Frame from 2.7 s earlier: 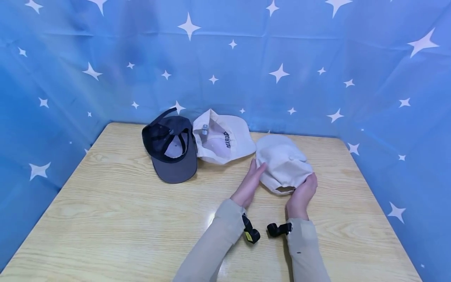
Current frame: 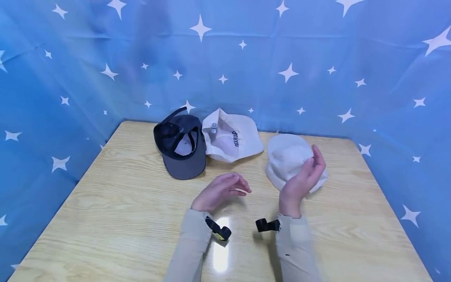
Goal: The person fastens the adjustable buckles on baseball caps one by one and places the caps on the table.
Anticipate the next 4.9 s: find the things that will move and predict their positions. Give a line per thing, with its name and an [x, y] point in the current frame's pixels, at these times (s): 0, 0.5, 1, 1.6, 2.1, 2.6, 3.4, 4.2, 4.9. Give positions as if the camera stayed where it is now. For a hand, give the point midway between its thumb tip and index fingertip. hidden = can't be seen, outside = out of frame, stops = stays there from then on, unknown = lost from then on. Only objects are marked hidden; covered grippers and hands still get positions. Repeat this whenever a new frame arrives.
dark navy baseball cap: [180, 145] [180, 145] [180, 145] [180, 145] [182, 145] [190, 135] [220, 132] [232, 128] [229, 142]
left hand: [247, 183] [189, 169] [162, 161] [166, 163] [179, 165] [186, 161] [212, 167] [224, 162] [222, 161]
right hand: [319, 153] [263, 156] [222, 168] [211, 170] [215, 168] [224, 165] [255, 163] [273, 157] [266, 158]

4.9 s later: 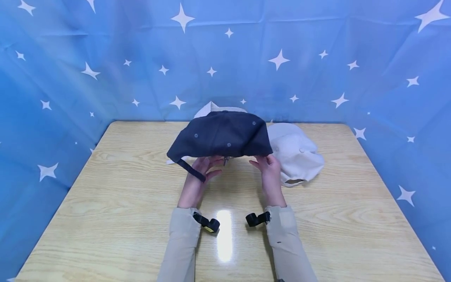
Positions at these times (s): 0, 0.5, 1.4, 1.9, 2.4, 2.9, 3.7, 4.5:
dark navy baseball cap: [222, 136] [237, 159] [230, 155] [228, 147] [227, 150] [225, 153] [220, 153] [223, 145]
left hand: [216, 157] [218, 155] [207, 152] [205, 152] [212, 155] [225, 167] [215, 164] [231, 175]
right hand: [260, 151] [266, 150] [266, 152] [261, 151] [259, 151] [245, 166] [238, 175] [240, 172]

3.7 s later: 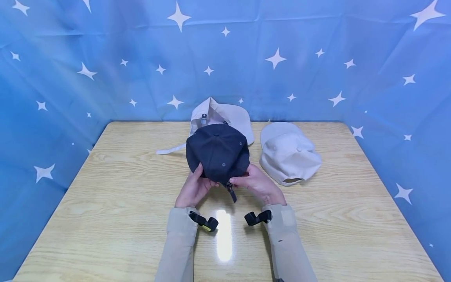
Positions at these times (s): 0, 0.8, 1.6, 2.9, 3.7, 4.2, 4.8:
dark navy baseball cap: [218, 152] [220, 144] [222, 144] [218, 137] stops
left hand: [212, 164] [228, 175] [235, 175] [222, 164] [227, 163] stops
right hand: [235, 174] [237, 172] [242, 165] [245, 163] [240, 163] [238, 164] [241, 162]

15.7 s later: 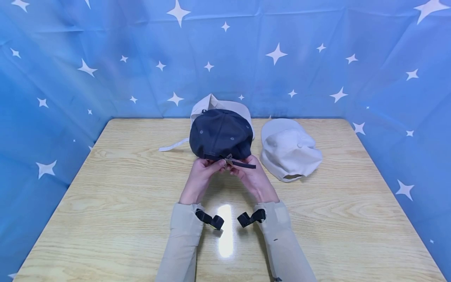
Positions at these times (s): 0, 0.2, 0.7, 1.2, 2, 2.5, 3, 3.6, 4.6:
dark navy baseball cap: [221, 135] [221, 135] [219, 136] [216, 135] [220, 135] [223, 138] [224, 139] [224, 139] [230, 161]
left hand: [229, 161] [230, 160] [233, 162] [229, 160] [229, 160] [214, 154] [212, 155] [205, 145] [212, 154]
right hand: [236, 159] [235, 159] [233, 162] [232, 162] [235, 160] [239, 159] [242, 157] [256, 141] [261, 148]

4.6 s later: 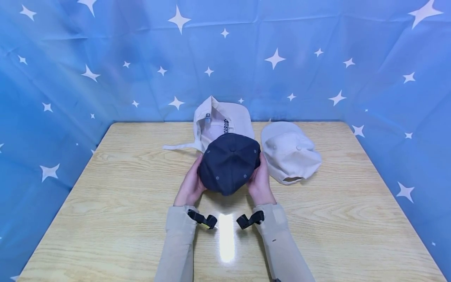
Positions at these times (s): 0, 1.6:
dark navy baseball cap: [230, 163] [172, 163]
right hand: [261, 151] [201, 164]

